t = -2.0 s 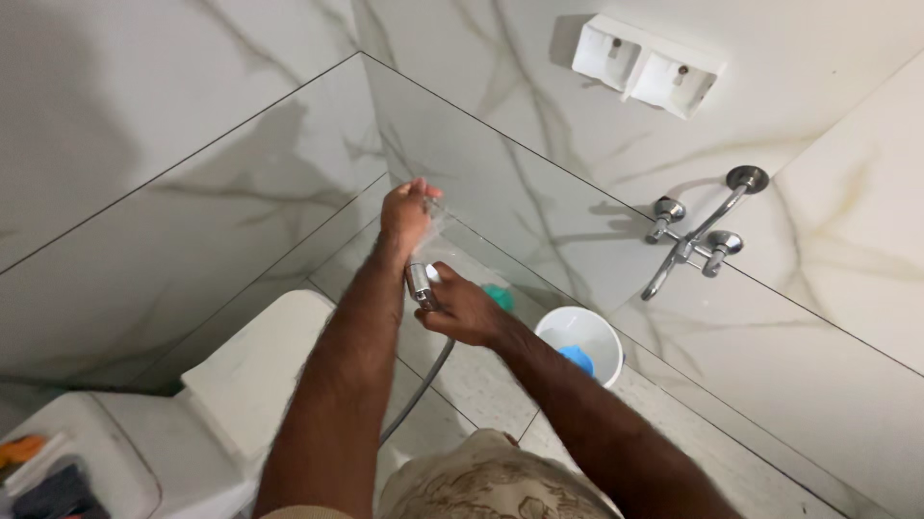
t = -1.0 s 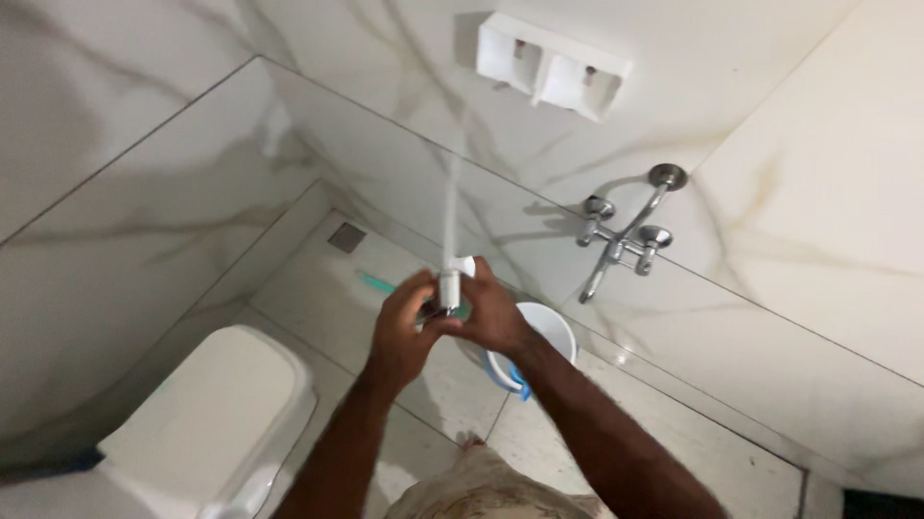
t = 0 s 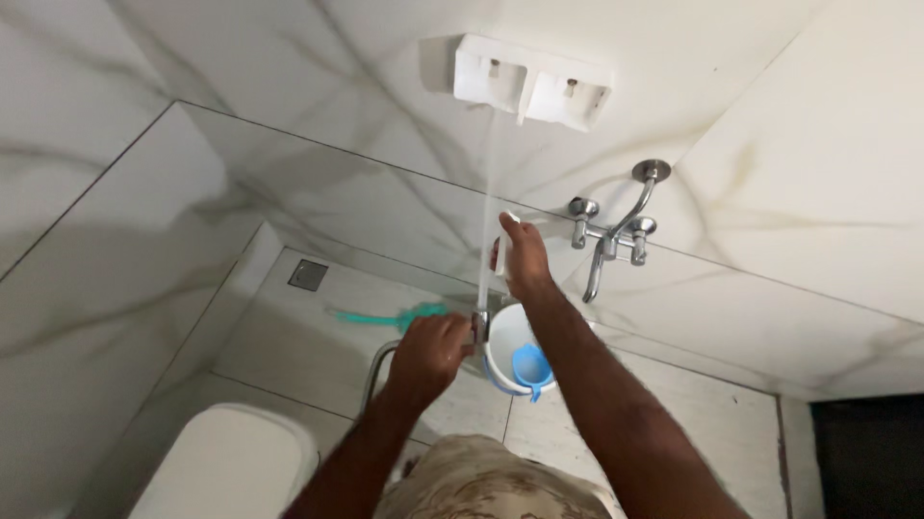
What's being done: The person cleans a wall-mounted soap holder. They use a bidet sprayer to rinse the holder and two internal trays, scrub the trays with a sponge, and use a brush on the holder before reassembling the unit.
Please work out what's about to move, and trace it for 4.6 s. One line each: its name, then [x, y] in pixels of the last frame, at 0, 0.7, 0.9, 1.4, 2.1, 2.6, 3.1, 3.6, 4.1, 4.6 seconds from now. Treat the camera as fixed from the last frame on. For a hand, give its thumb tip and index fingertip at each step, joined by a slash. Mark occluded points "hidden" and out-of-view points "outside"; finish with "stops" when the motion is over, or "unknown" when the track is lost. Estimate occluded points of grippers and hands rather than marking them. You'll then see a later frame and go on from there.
chrome bidet sprayer: [479, 329] [465, 306] [467, 313] [482, 305] [477, 293] [492, 310] [514, 315] [519, 315] [512, 298] [462, 307]
white plastic soap tray: [504, 245] [496, 171] [509, 179] [507, 207] hidden hidden hidden hidden hidden [547, 238]
left hand: [473, 351]/[470, 331] [454, 325]/[454, 308] [453, 331]/[454, 314] [465, 328]/[465, 318] [470, 321]/[465, 308] [482, 337]/[480, 318] [509, 348]/[503, 327] [513, 346]/[509, 325] [511, 334]/[500, 315] [473, 341]/[462, 325]
right hand: [505, 213]/[499, 227] [484, 182]/[502, 152] [498, 191]/[519, 162] [496, 220]/[513, 187] [497, 268]/[507, 234] [500, 322]/[503, 293] [509, 323]/[510, 303] [526, 307]/[520, 274] [517, 303]/[524, 267] [534, 237]/[534, 233]

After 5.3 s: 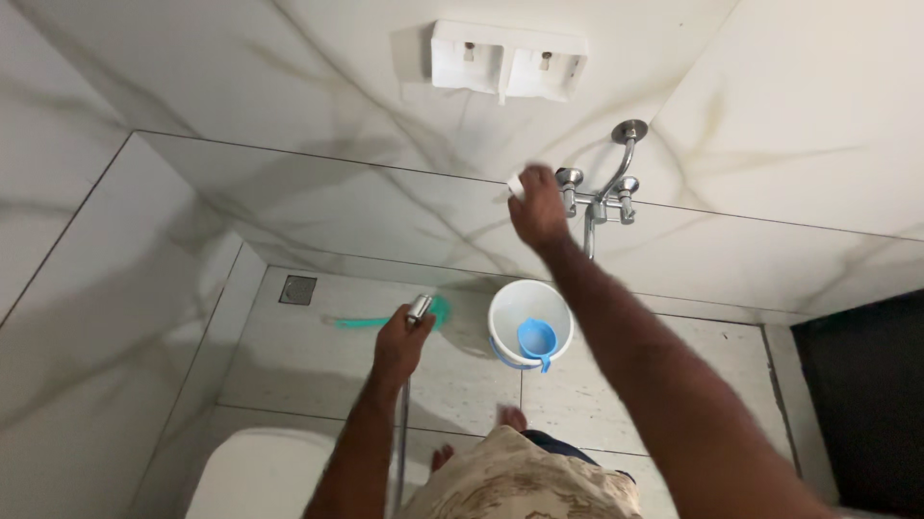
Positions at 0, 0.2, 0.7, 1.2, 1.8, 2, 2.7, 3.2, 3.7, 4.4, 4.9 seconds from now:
chrome bidet sprayer: [419, 308] [384, 311] [342, 301] [307, 432] outside outside outside hidden hidden hidden hidden
white plastic soap tray: [517, 186] [506, 138] [497, 143] [426, 319] outside outside [350, 458] [360, 392] [470, 260] [500, 166] [499, 175]
left hand: [433, 319]/[422, 318] [400, 316]/[391, 320] [357, 305]/[352, 312] [321, 433]/[312, 445] outside outside outside outside [458, 274]/[461, 279] [451, 164]/[458, 109] [453, 165]/[458, 140]
right hand: [513, 197]/[520, 175] [516, 148]/[517, 132] [497, 153]/[498, 133] [374, 334]/[359, 321] outside outside [361, 457]/[345, 452] [358, 407]/[356, 406] [471, 263]/[460, 259] [499, 178]/[511, 180] [499, 176]/[508, 184]

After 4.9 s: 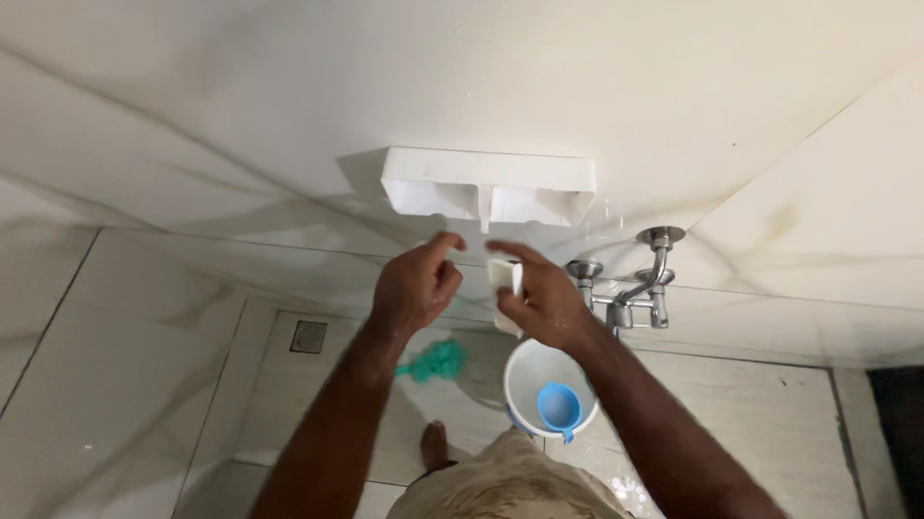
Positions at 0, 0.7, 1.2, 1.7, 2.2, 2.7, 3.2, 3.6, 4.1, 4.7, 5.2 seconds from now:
white plastic soap tray: [505, 288] [517, 251] [522, 254] [527, 262] [532, 258] [531, 255] [527, 267] [540, 275] [536, 238] stops
left hand: [454, 271]/[459, 241] [440, 255]/[433, 220] [456, 240]/[463, 191] [461, 257]/[447, 205] [454, 260]/[425, 219] [433, 261]/[413, 216] [460, 266]/[431, 275] [514, 297]/[513, 295] [505, 242]/[502, 270] [505, 240]/[515, 250] [502, 246]/[517, 255]
right hand: [506, 292]/[516, 297] [512, 267]/[523, 248] [523, 274]/[535, 263] [532, 280]/[548, 261] [533, 277]/[553, 261] [537, 280]/[556, 268] [529, 289]/[546, 273] [545, 271]/[530, 271] [567, 251]/[591, 227] [564, 251]/[569, 246] [566, 249]/[571, 245]

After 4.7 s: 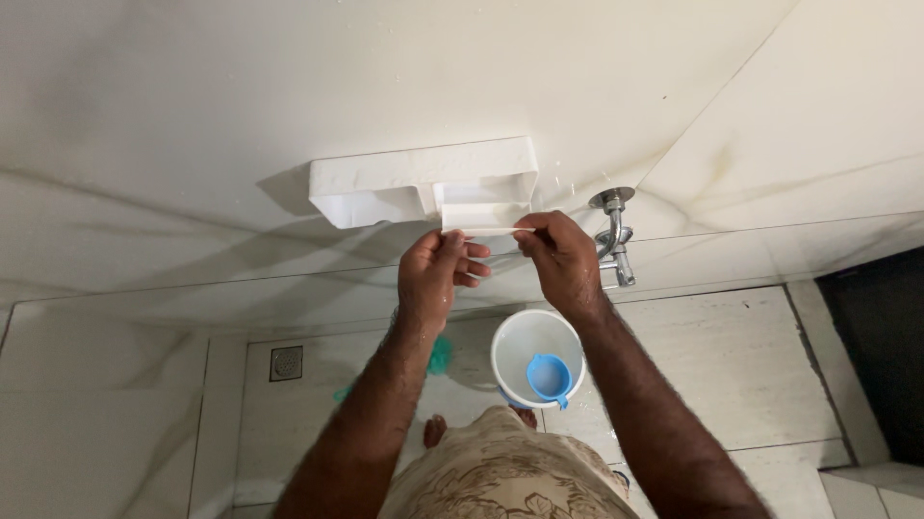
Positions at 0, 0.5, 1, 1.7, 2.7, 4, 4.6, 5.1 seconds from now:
white plastic soap tray: [485, 219] [484, 220] [476, 200] [438, 214] stops
left hand: [456, 234]/[470, 240] [455, 239]/[473, 245] [451, 221]/[471, 227] [430, 274]/[441, 272] outside outside outside outside
right hand: [519, 235]/[524, 229] [520, 233]/[525, 227] [516, 212]/[535, 207] [446, 306]/[449, 287] outside outside outside outside

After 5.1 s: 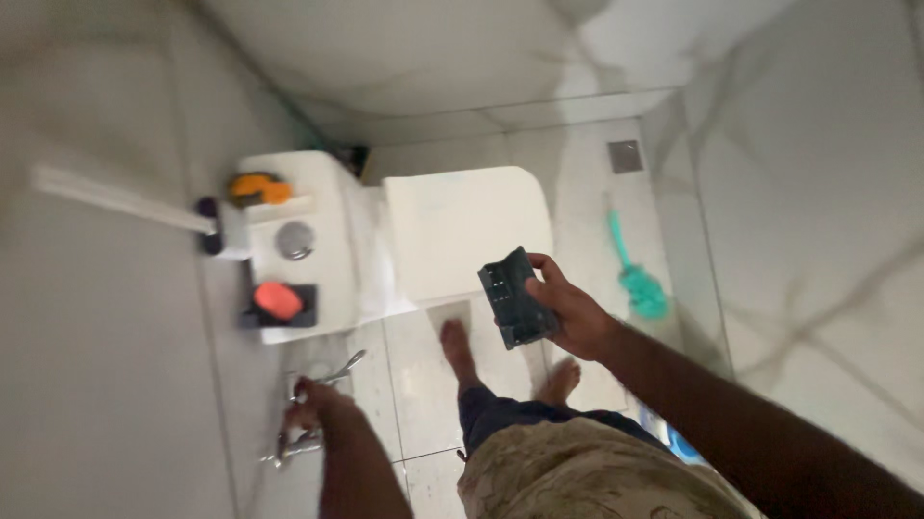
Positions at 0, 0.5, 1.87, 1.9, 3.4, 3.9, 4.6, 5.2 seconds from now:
chrome bidet sprayer: [300, 386] [564, 319] hidden hidden outside outside outside outside
dark grey soap tray: [517, 297] [587, 276] [518, 314] [513, 315] [791, 349] [802, 313] [708, 250] [685, 234]
left hand: [308, 380]/[292, 399] [465, 342]/[450, 345] [345, 396]/[325, 378] [345, 390]/[325, 372] [808, 208]/[760, 214] [759, 303]/[737, 325] [725, 387]/[694, 381] [700, 355]/[669, 349]
right hand: [536, 279]/[515, 262] [627, 258]/[594, 248] [535, 292]/[525, 294] [527, 293]/[520, 295] [830, 355]/[800, 325] [869, 327]/[810, 286] [764, 252]/[712, 223] [702, 250]/[693, 224]

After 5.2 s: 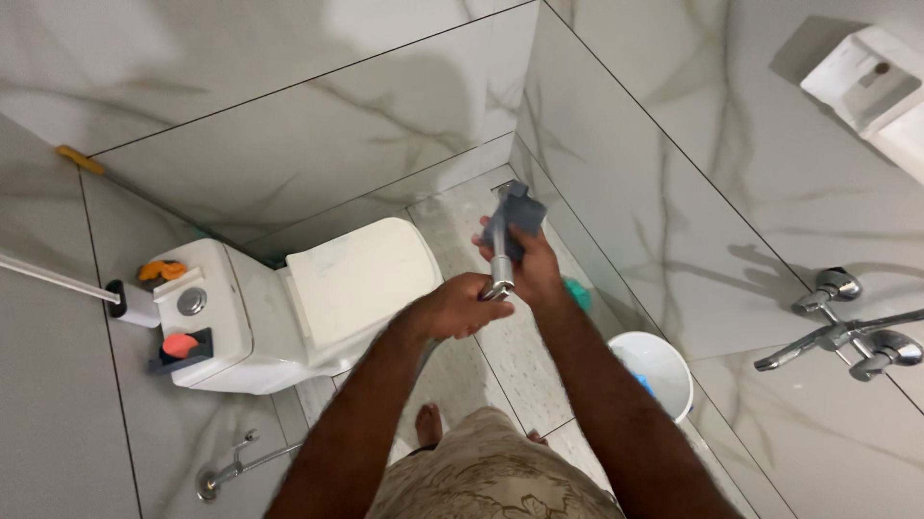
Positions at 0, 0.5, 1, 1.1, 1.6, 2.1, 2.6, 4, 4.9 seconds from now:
chrome bidet sprayer: [500, 277] [496, 282] [496, 283] [497, 283] [500, 281] [505, 272] [506, 275] [533, 282] [518, 283]
dark grey soap tray: [513, 221] [501, 222] [493, 222] [496, 222] [509, 218] [506, 229] [531, 247] [522, 228] [498, 245]
left hand: [511, 310]/[492, 315] [505, 313]/[488, 319] [503, 314]/[485, 318] [506, 314]/[491, 317] [506, 314]/[492, 316] [513, 305]/[500, 304] [511, 305]/[503, 302] [536, 315]/[526, 309] [519, 316]/[507, 315]
right hand: [516, 228]/[508, 212] [499, 244]/[493, 217] [497, 239]/[503, 224] [496, 238]/[511, 217] [506, 244]/[521, 213] [526, 233]/[512, 218] [534, 228]/[502, 228] [548, 226]/[511, 241] [502, 274]/[512, 262]

